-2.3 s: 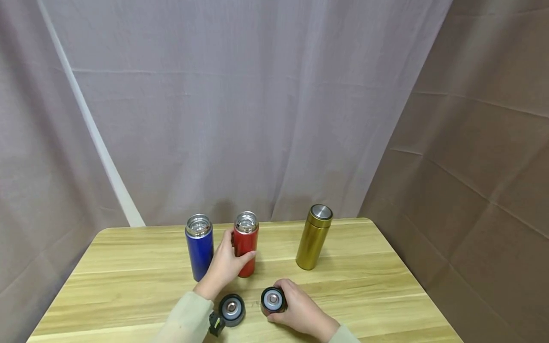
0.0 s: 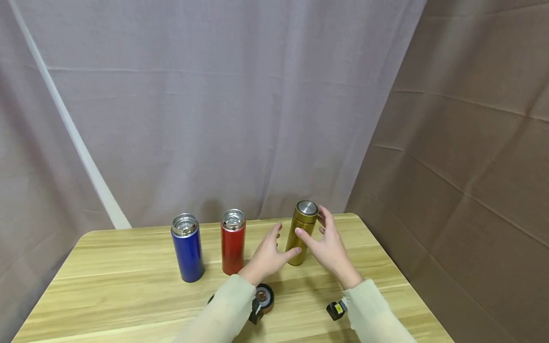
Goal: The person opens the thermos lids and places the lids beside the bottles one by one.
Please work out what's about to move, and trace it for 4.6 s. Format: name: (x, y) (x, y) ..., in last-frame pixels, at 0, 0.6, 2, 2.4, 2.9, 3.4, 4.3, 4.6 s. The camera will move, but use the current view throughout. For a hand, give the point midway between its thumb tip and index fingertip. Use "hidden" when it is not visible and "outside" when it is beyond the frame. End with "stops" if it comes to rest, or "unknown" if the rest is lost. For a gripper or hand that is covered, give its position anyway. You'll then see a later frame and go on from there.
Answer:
gold thermos bottle: (299, 239) (297, 242) (255, 277) (232, 283) (224, 281) (240, 290) (222, 285) (217, 286)
gold thermos lid: (306, 212) (298, 218) (277, 260) (271, 267) (272, 268) (273, 274) (263, 271) (263, 274)
left hand: (299, 233) (302, 234) (275, 274) (255, 275) (253, 273) (258, 288) (248, 278) (247, 278)
right hand: (318, 217) (310, 222) (281, 260) (277, 262) (273, 262) (271, 273) (267, 264) (267, 268)

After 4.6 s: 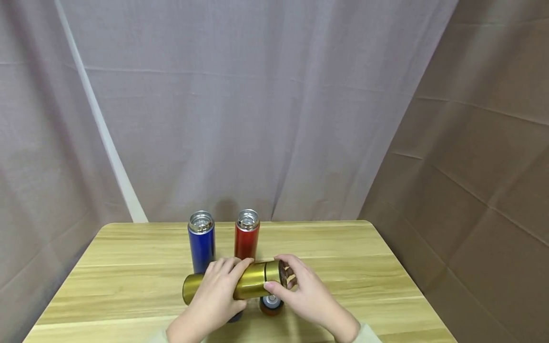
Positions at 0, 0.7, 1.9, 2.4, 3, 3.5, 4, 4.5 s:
gold thermos bottle: (230, 284) (227, 284) (224, 285) (224, 286) (223, 288) (222, 287) stops
gold thermos lid: (276, 275) (271, 276) (269, 279) (269, 282) stops

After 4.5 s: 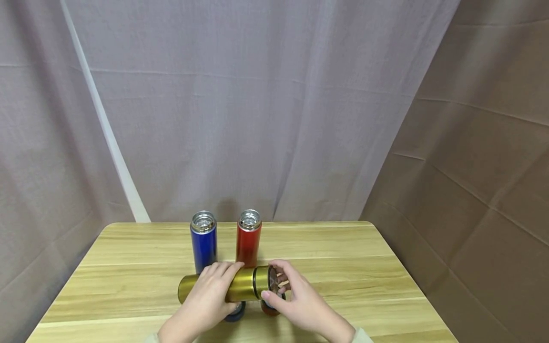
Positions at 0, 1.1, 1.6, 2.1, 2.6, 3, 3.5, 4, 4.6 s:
gold thermos bottle: (220, 286) (222, 288) (222, 287) (220, 287) (220, 287) (223, 286) (235, 283) (263, 263) (289, 246)
gold thermos lid: (267, 282) (269, 283) (268, 284) (269, 286) (269, 285) (276, 282) (292, 279) (308, 281) (314, 286)
left hand: (251, 281) (253, 282) (252, 283) (252, 284) (252, 282) (250, 281) (254, 277) (281, 259) (306, 239)
right hand: (275, 276) (276, 275) (273, 278) (272, 281) (271, 283) (279, 278) (295, 276) (312, 277) (320, 284)

